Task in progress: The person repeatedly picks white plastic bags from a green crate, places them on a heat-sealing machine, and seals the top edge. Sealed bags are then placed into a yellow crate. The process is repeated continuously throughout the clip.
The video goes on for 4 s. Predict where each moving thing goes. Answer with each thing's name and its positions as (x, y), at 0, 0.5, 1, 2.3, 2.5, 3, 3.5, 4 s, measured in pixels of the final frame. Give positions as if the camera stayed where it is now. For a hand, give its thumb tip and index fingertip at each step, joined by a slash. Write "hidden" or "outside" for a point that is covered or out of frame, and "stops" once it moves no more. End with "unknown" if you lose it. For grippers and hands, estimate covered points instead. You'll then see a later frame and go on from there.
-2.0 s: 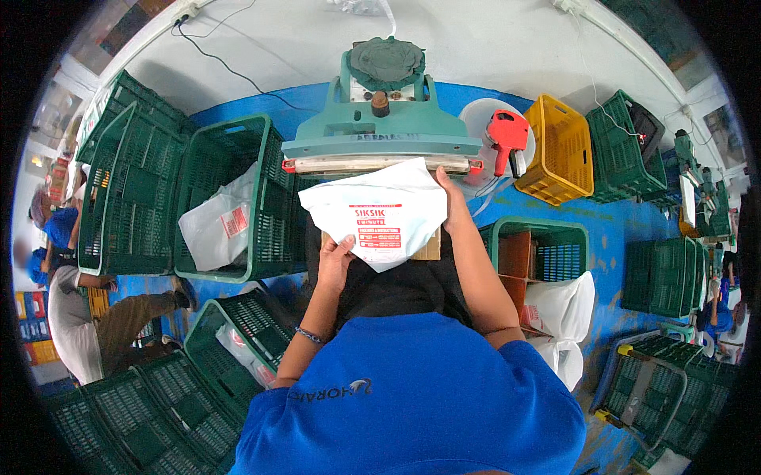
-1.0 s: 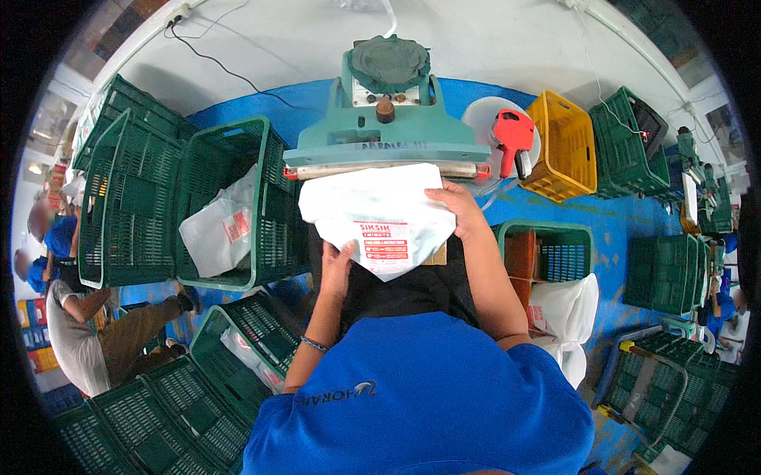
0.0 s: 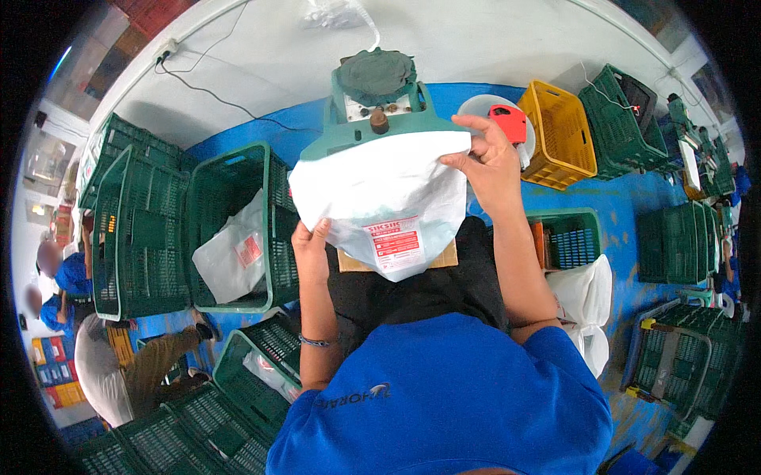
white plastic bag with red print: (383, 202) (380, 195) (390, 187) (224, 226) stops
white plastic bag with red print: (579, 292) (579, 292) (579, 292) (637, 276) (621, 302) (400, 241) (341, 237) (349, 220)
left hand: (325, 216)/(322, 207) (279, 186)/(282, 175) (314, 216)/(325, 219) (407, 215)/(409, 204) (592, 297)/(612, 253) (372, 230)/(369, 216) (216, 226)/(227, 211) (252, 218)/(242, 182)
right hand: (445, 155)/(455, 120) (449, 137)/(452, 115) (494, 123)/(490, 115) (659, 259)/(658, 271) (680, 258)/(688, 256) (506, 240)/(512, 213) (475, 231)/(476, 217) (402, 205)/(404, 182)

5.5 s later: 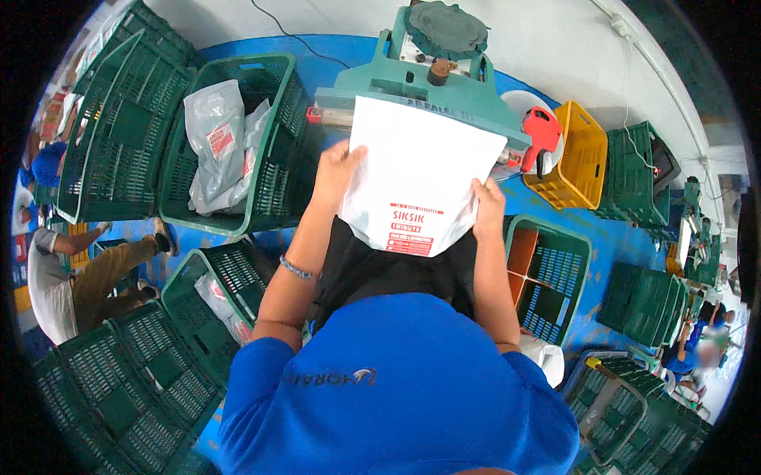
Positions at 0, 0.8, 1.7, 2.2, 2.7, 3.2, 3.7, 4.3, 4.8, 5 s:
white plastic bag with red print: (419, 178) (416, 188) (435, 142) (430, 152) (429, 155) (424, 155) (426, 160) (427, 167) (437, 171) (435, 175)
red label gun: (540, 133) (540, 133) (540, 133) (548, 131) (565, 207) (496, 252) (549, 132) (544, 125) stops
left hand: (363, 150)/(368, 150) (356, 126)/(358, 132) (363, 131)/(364, 122) (368, 121)/(367, 115) (372, 120)/(370, 117) (368, 121)/(366, 119) (365, 132)/(366, 131) (382, 180)/(361, 153) (406, 196)/(384, 172) (403, 195)/(382, 172)
right hand: (476, 180)/(469, 176) (487, 154)/(483, 160) (513, 144)/(510, 151) (531, 148)/(553, 150) (528, 221)/(529, 212) (506, 280)/(513, 268) (535, 153)/(552, 155) (477, 207)/(495, 189) (449, 212)/(457, 199) (450, 213)/(463, 198)

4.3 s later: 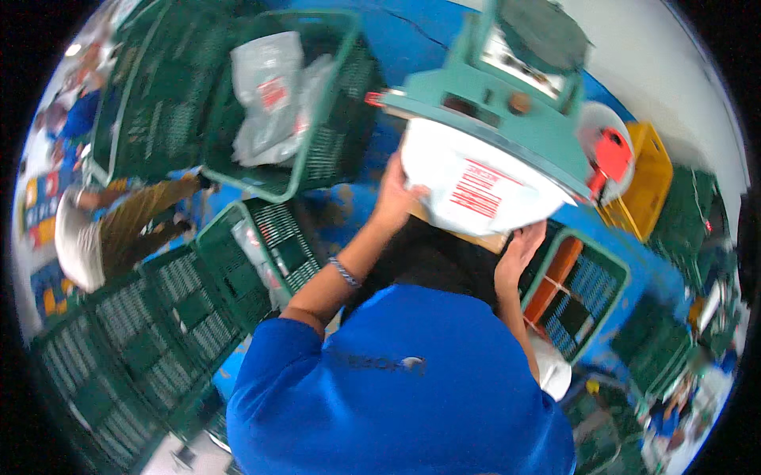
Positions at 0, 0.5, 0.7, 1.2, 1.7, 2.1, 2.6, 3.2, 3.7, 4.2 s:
white plastic bag with red print: (479, 180) (490, 182) (487, 185) (485, 184) (481, 183) (479, 181) (481, 186) (469, 174) (468, 157) (471, 149)
left hand: (430, 186)/(412, 149) (450, 208)/(434, 173) (448, 207)/(431, 173) (447, 204)/(430, 171) (445, 207)/(430, 172) (443, 205)/(432, 172) (443, 210)/(433, 177) (440, 193)/(435, 173) (440, 182)/(435, 162) (440, 176)/(433, 154)
right hand: (520, 235)/(544, 217) (492, 222)/(504, 209) (493, 223)/(510, 210) (492, 220)/(504, 208) (488, 223)/(497, 210) (483, 221)/(497, 206) (477, 225)/(508, 208) (470, 210)/(501, 193) (475, 202)/(500, 186) (528, 199)/(531, 185)

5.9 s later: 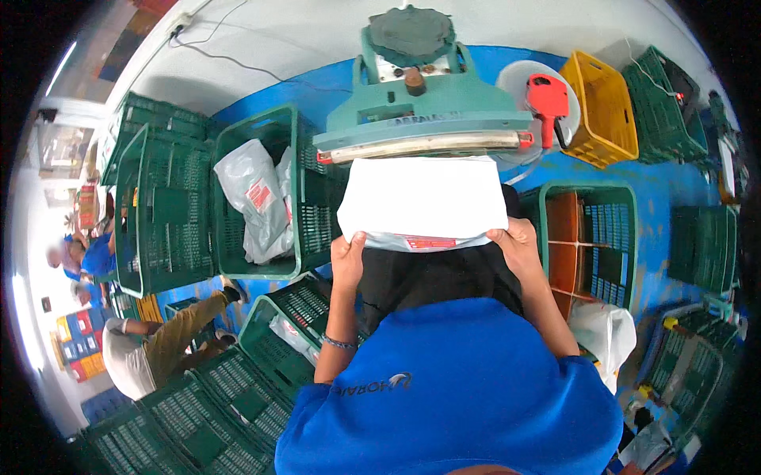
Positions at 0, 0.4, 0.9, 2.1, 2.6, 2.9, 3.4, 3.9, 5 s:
white plastic bag with red print: (423, 202) (419, 202) (410, 277) (386, 241) (261, 340) (227, 418) (253, 402) (226, 379) (230, 331)
left hand: (360, 227)/(366, 230) (382, 253)/(375, 261) (380, 304)/(386, 301) (374, 267)/(372, 270) (248, 358)/(251, 352) (220, 441)/(219, 433) (230, 431)/(232, 426) (206, 408)/(207, 400) (207, 346)/(208, 335)
right hand: (485, 226)/(480, 219) (514, 223)/(505, 221) (478, 224)/(462, 214) (433, 278)/(426, 243) (425, 253)/(418, 241) (430, 240)/(426, 237) (433, 237)/(429, 236) (428, 232)/(425, 233) (424, 229)/(424, 231)

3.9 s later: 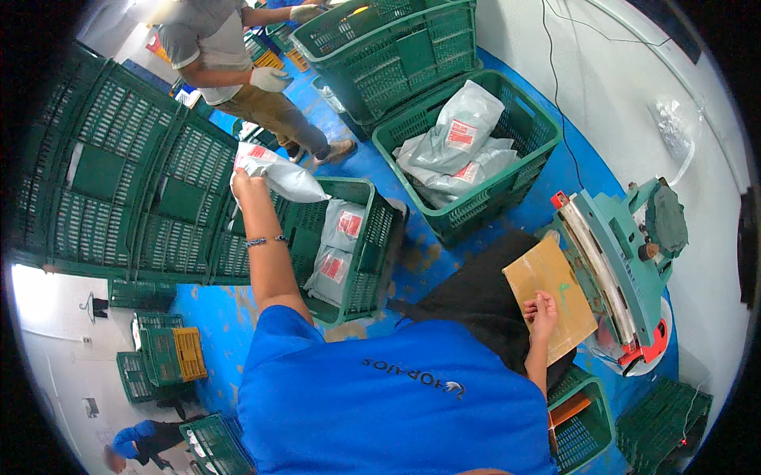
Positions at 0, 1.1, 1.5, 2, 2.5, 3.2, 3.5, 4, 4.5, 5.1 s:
white plastic bag with red print: (279, 173) (326, 155) (346, 188) (356, 174) hidden hidden hidden hidden hidden hidden
white plastic bag with red print: outside outside outside outside outside outside outside (645, 431) (651, 302) (674, 356)
left hand: (235, 166)/(242, 163) (298, 138)/(308, 134) (322, 171)/(331, 167) (371, 157)/(380, 157) (486, 188)/(488, 192) (497, 205)/(499, 207) (500, 201)/(504, 203) (614, 314)/(629, 308) (631, 215)/(632, 197) (644, 202)/(642, 194)
right hand: (540, 296)/(537, 295) (540, 292)/(536, 292) (541, 296)/(537, 295) (545, 283)/(542, 281) (561, 445)/(569, 454) outside outside unknown

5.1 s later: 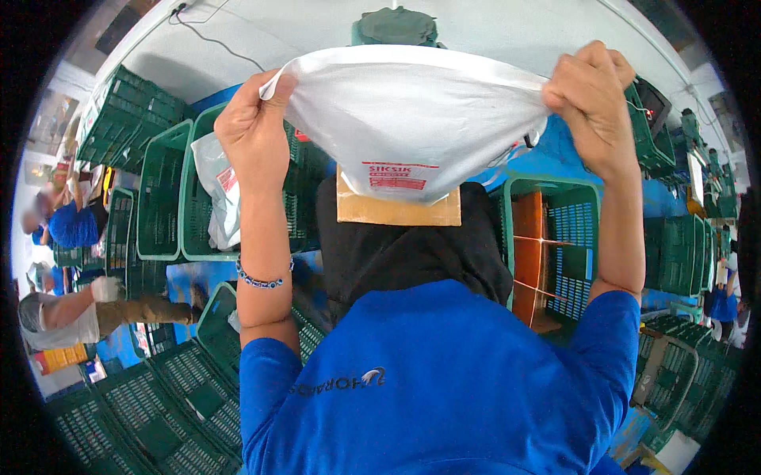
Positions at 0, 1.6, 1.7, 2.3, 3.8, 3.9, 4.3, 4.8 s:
white plastic bag with red print: (407, 119) (345, 149) (346, 149) (374, 127) (398, 185) stops
left hand: (290, 76)/(288, 73) (316, 116)/(312, 105) (316, 117)/(313, 106) (311, 147)/(318, 153) (338, 150)/(337, 152) (336, 143)/(334, 145) (334, 141)/(336, 143) (339, 161)/(345, 161)
right hand: (536, 107)/(551, 105) (543, 137)/(542, 103) (501, 147)/(510, 112) (480, 148)/(470, 145) (452, 144)/(453, 147) (453, 141)/(452, 144) (457, 136)/(457, 136) (459, 148)/(456, 154)

